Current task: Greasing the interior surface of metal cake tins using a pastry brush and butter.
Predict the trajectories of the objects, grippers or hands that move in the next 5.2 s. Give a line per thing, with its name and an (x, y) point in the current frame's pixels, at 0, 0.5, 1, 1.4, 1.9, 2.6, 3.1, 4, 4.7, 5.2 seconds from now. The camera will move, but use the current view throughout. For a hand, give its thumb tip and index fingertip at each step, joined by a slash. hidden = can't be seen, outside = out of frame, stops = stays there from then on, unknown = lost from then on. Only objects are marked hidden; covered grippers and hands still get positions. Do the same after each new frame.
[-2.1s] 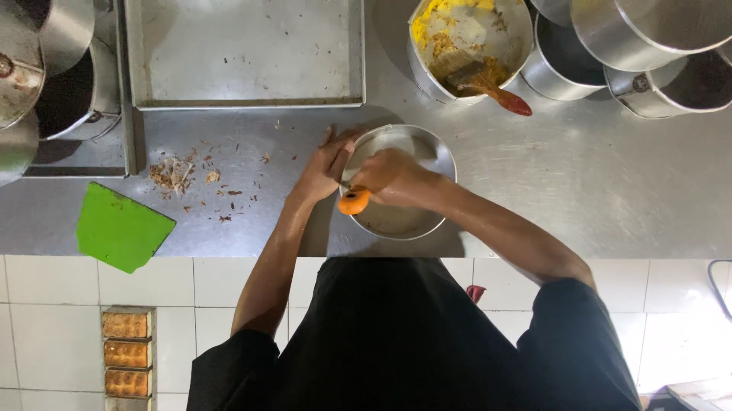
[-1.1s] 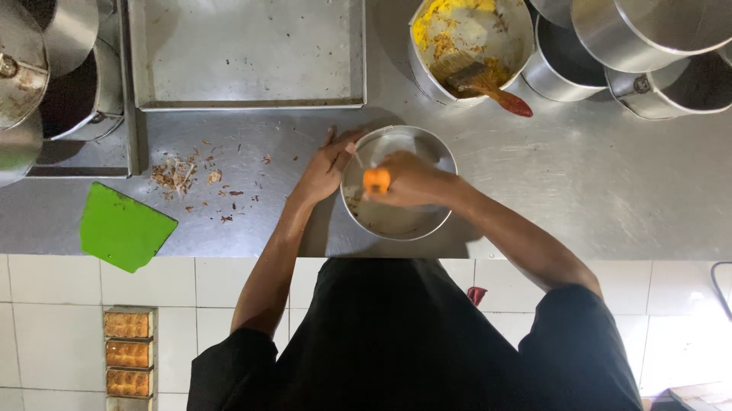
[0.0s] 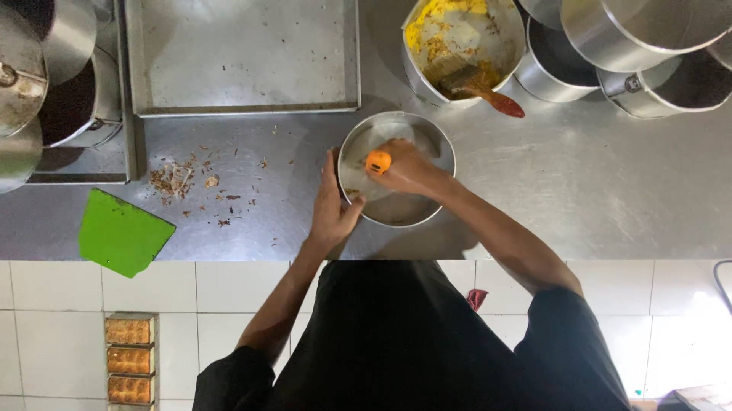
orange-handled metal scraper: (376, 162) (358, 147) (376, 150) (363, 188) (361, 160) (365, 170) (385, 159) (369, 157) (360, 209) (409, 164)
left hand: (361, 198)/(330, 154) (359, 201)/(340, 153) (367, 212)/(335, 167) (348, 206)/(333, 156) (346, 204)/(338, 152) (349, 201)/(334, 152) (360, 219)/(335, 171) (361, 221)/(335, 170) (362, 216)/(331, 168) (367, 220)/(326, 171)
right hand: (366, 176)/(367, 169) (356, 163)/(367, 153) (379, 151)/(382, 147) (368, 187)/(358, 185) (355, 162)/(355, 155) (358, 186)/(364, 175) (389, 153)/(390, 146) (365, 164)/(374, 160) (365, 217)/(352, 213) (413, 174)/(416, 149)

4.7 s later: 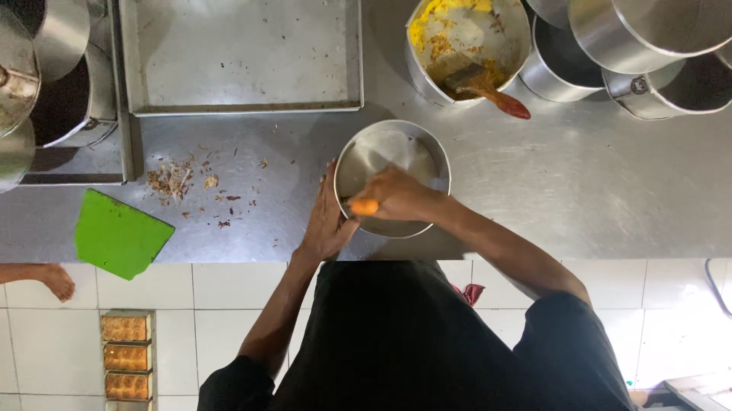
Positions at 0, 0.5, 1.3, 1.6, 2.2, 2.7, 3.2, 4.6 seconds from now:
orange-handled metal scraper: (361, 205) (412, 160) (361, 203) (405, 152) (357, 200) (339, 198) (340, 196) (369, 207)
left hand: (364, 212)/(333, 163) (368, 217)/(328, 167) (364, 210)/(342, 166) (371, 220)/(328, 173) (349, 200)/(331, 157) (349, 211)/(337, 166) (346, 211)/(335, 160) (343, 206)/(328, 157)
right hand: (366, 213)/(354, 209) (416, 171)/(420, 145) (358, 196)/(344, 176) (398, 162)/(390, 145) (359, 193)/(350, 187) (355, 192)/(338, 188) (352, 189)/(330, 186) (366, 206)/(354, 201)

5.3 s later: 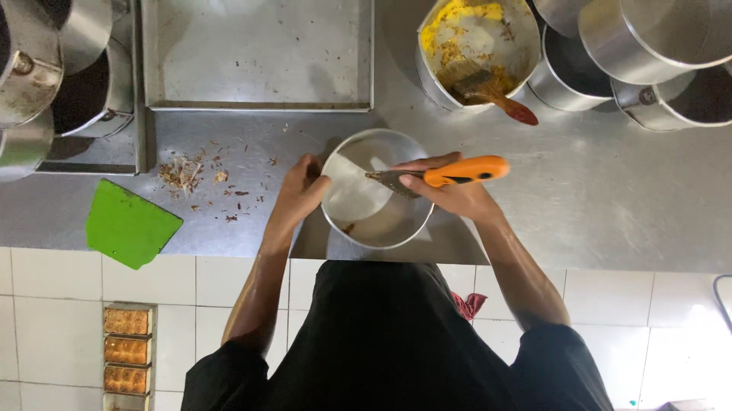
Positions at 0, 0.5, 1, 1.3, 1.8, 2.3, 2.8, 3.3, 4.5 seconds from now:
round metal cake tin: (379, 188) (234, 157) (175, 139) (172, 136) (215, 128) (291, 141) (349, 181) (367, 182) (372, 182)
orange-handled metal scraper: (440, 175) (501, 153) (484, 159) (483, 154) (450, 150) (426, 131) stops
red-handled pastry brush: (493, 95) (493, 95) (493, 95) (493, 95) (493, 95) (493, 95) (497, 87) (498, 57) (518, 3)
left hand: (325, 178)/(323, 168) (209, 197)/(158, 162) (217, 178)/(178, 150) (209, 179)/(164, 157) (213, 189)/(157, 169) (256, 184)/(243, 159) (293, 199)/(305, 185) (316, 191)/(314, 176) (327, 195)/(311, 176)
right hand: (403, 182)/(396, 169) (464, 150)/(462, 135) (450, 154)/(445, 142) (451, 151)/(449, 139) (447, 138)/(433, 131) (432, 138)/(409, 137) (521, 106)/(540, 95) (500, 54)/(501, 42) (519, 27)/(517, 8)

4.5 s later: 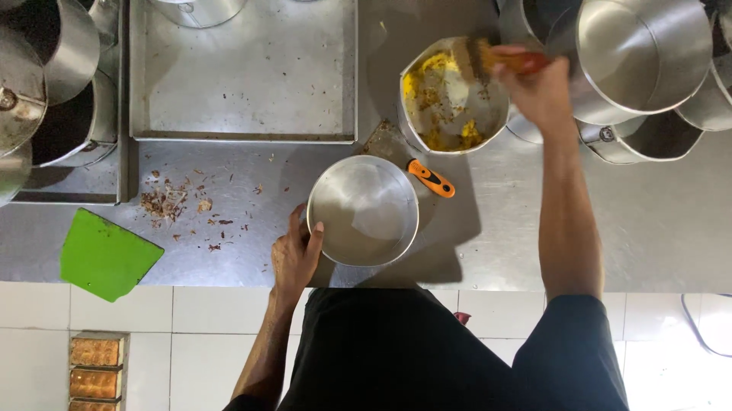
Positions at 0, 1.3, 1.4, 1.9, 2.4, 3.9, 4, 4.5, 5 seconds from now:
red-handled pastry brush: (498, 59) (391, 209) (379, 222) (391, 208) (357, 212) (374, 239) (380, 218) (376, 242) (360, 214)
left hand: (320, 224)/(303, 205) (322, 199)/(325, 181) (323, 198)/(325, 180) (322, 198)/(323, 178) (322, 201)/(327, 178) (321, 196)/(325, 175) (321, 197)/(326, 177) (322, 195)/(323, 177) (324, 194)/(328, 175)
right hand: (497, 75)/(495, 59) (387, 219)/(373, 193) (379, 247)/(360, 214) (397, 228)/(371, 208) (357, 223)/(348, 216) (376, 252)/(362, 244) (383, 232)/(366, 219) (380, 257)/(367, 248) (372, 226)/(350, 225)

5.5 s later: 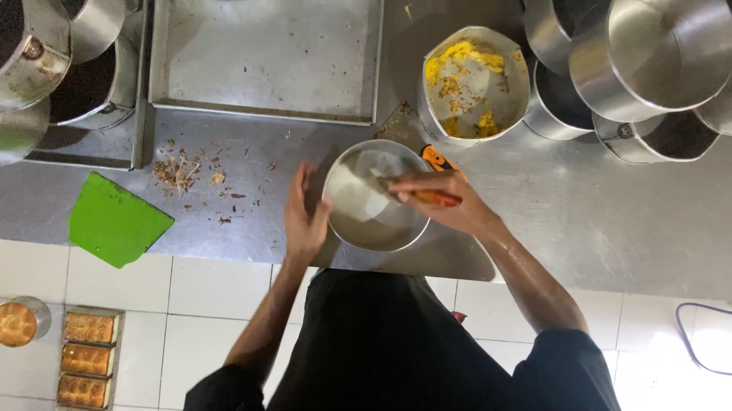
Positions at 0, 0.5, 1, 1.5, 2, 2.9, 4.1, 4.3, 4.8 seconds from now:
red-handled pastry brush: (406, 193) (390, 200) (383, 216) (388, 194) (391, 216) (396, 199) (371, 202) (382, 226) (386, 202)
left hand: (329, 195)/(309, 165) (336, 170)/(340, 155) (349, 160)/(355, 148) (342, 211)/(324, 181) (331, 173)/(331, 160) (332, 166)/(326, 148) (349, 158)/(357, 147) stops
right hand: (403, 202)/(392, 191) (408, 217)/(375, 212) (399, 238)/(381, 239) (393, 205)/(380, 203) (399, 232)/(381, 231) (400, 217)/(382, 211) (383, 223)/(379, 225) (396, 246)/(382, 247) (397, 225)/(387, 224)

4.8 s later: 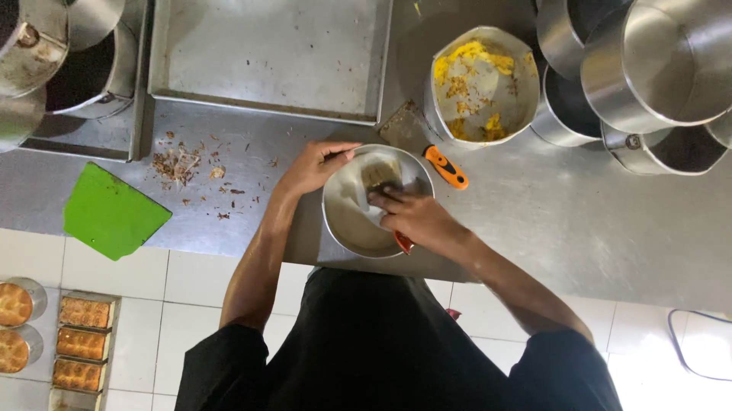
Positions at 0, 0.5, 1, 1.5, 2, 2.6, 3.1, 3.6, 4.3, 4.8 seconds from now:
red-handled pastry brush: (389, 203) (373, 221) (367, 219) (359, 219) (475, 142) (538, 88) (495, 139) (397, 182) (412, 180) (387, 186)
left hand: (352, 157)/(358, 146) (337, 178)/(337, 162) (349, 171)/(354, 161) (353, 166)/(357, 156) (345, 159)/(348, 148) (343, 159)/(345, 148) (346, 159)/(348, 149) stops
right hand: (400, 226)/(390, 225) (388, 243)/(379, 242) (384, 242)/(378, 243) (382, 241)/(367, 244) (484, 156)/(468, 142) (531, 85)/(523, 88) (499, 141)/(491, 128) (396, 186)/(390, 176) (406, 181)/(402, 174) (387, 194)/(382, 187)

